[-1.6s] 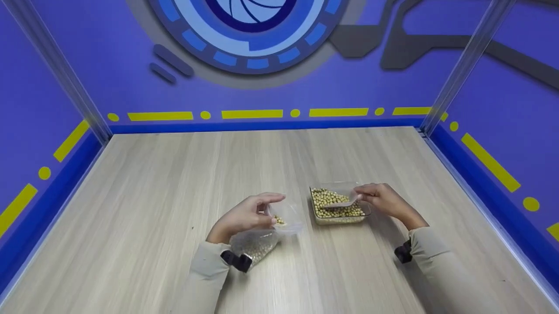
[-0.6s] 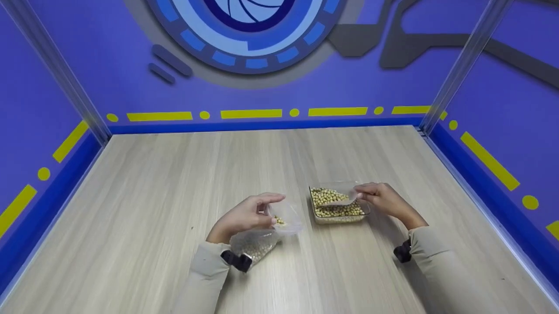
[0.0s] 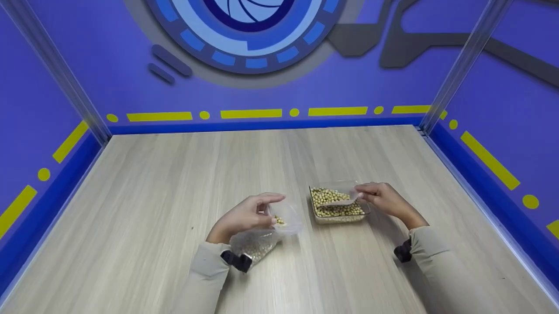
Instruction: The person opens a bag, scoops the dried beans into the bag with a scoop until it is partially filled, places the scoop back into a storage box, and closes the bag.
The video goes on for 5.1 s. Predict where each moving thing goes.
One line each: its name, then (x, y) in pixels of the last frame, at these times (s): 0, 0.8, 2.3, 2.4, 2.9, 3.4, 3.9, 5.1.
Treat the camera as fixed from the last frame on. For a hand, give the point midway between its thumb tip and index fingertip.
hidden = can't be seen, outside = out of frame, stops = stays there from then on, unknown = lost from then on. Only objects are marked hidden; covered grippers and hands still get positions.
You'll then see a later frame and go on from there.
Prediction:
translucent plastic scoop: (337, 195) (338, 194) (340, 189) (338, 188) (330, 187) (317, 191) (310, 194) (304, 197)
right hand: (359, 194) (360, 195) (363, 189) (362, 189) (352, 188) (338, 191) (331, 192) (324, 193)

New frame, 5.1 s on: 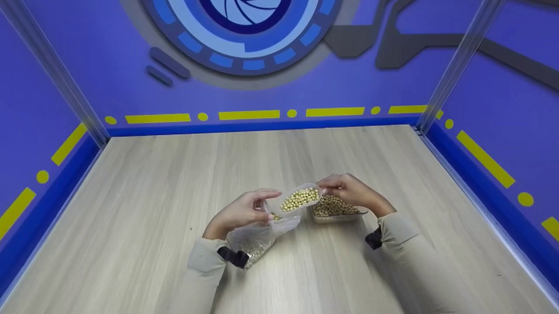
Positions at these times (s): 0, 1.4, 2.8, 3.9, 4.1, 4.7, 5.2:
translucent plastic scoop: (301, 197) (299, 195) (306, 187) (360, 188) (364, 192) (366, 197) (360, 203)
right hand: (322, 193) (322, 187) (328, 180) (380, 186) (383, 189) (386, 193) (381, 197)

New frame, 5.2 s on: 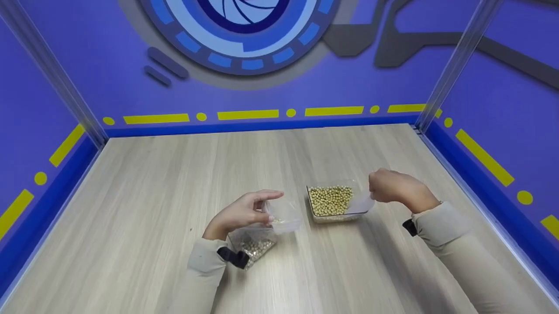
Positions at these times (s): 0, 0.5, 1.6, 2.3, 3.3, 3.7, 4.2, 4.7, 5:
translucent plastic scoop: (360, 202) (352, 204) (340, 200) (339, 198) (336, 195) (336, 194) (337, 191) (333, 189) (325, 189)
right hand: (380, 197) (374, 203) (360, 205) (354, 200) (359, 195) (360, 195) (360, 192) (356, 189) (349, 188)

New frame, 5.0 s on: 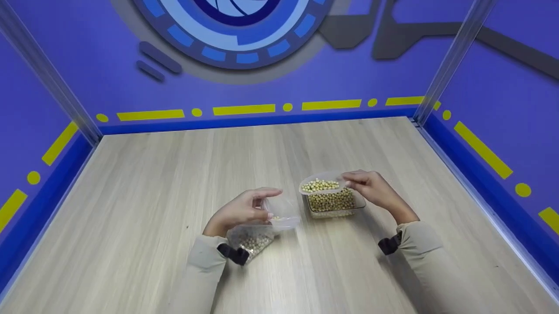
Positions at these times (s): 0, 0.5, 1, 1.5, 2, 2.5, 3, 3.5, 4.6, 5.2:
translucent plastic scoop: (322, 184) (310, 192) (304, 198) (304, 198) (304, 196) (302, 197) (300, 197) (300, 194) (338, 180) (354, 175)
right hand: (346, 183) (333, 189) (325, 194) (325, 194) (326, 191) (325, 191) (324, 189) (321, 188) (360, 175) (371, 169)

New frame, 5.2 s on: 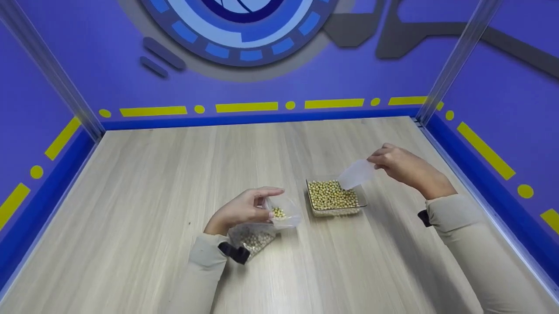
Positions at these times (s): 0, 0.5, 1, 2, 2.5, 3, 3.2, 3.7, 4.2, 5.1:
translucent plastic scoop: (356, 174) (357, 172) (355, 175) (344, 183) (340, 185) (338, 189) stops
right hand: (374, 168) (374, 165) (372, 167) (358, 178) (354, 181) (350, 188) (348, 190) (348, 189) (351, 184) (353, 183)

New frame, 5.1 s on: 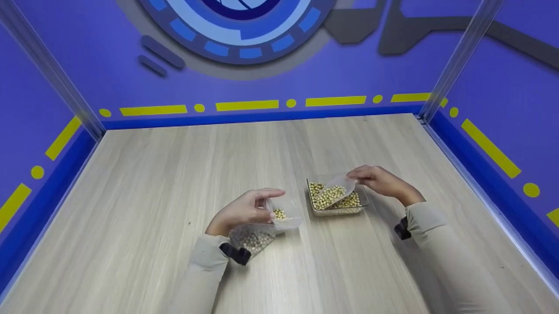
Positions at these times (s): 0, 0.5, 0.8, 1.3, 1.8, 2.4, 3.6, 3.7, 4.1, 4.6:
translucent plastic scoop: (336, 190) (336, 188) (336, 187) (337, 183) (334, 182) (320, 185) (304, 194) stops
right hand: (354, 183) (353, 181) (355, 180) (357, 178) (354, 176) (339, 179) (323, 185) stops

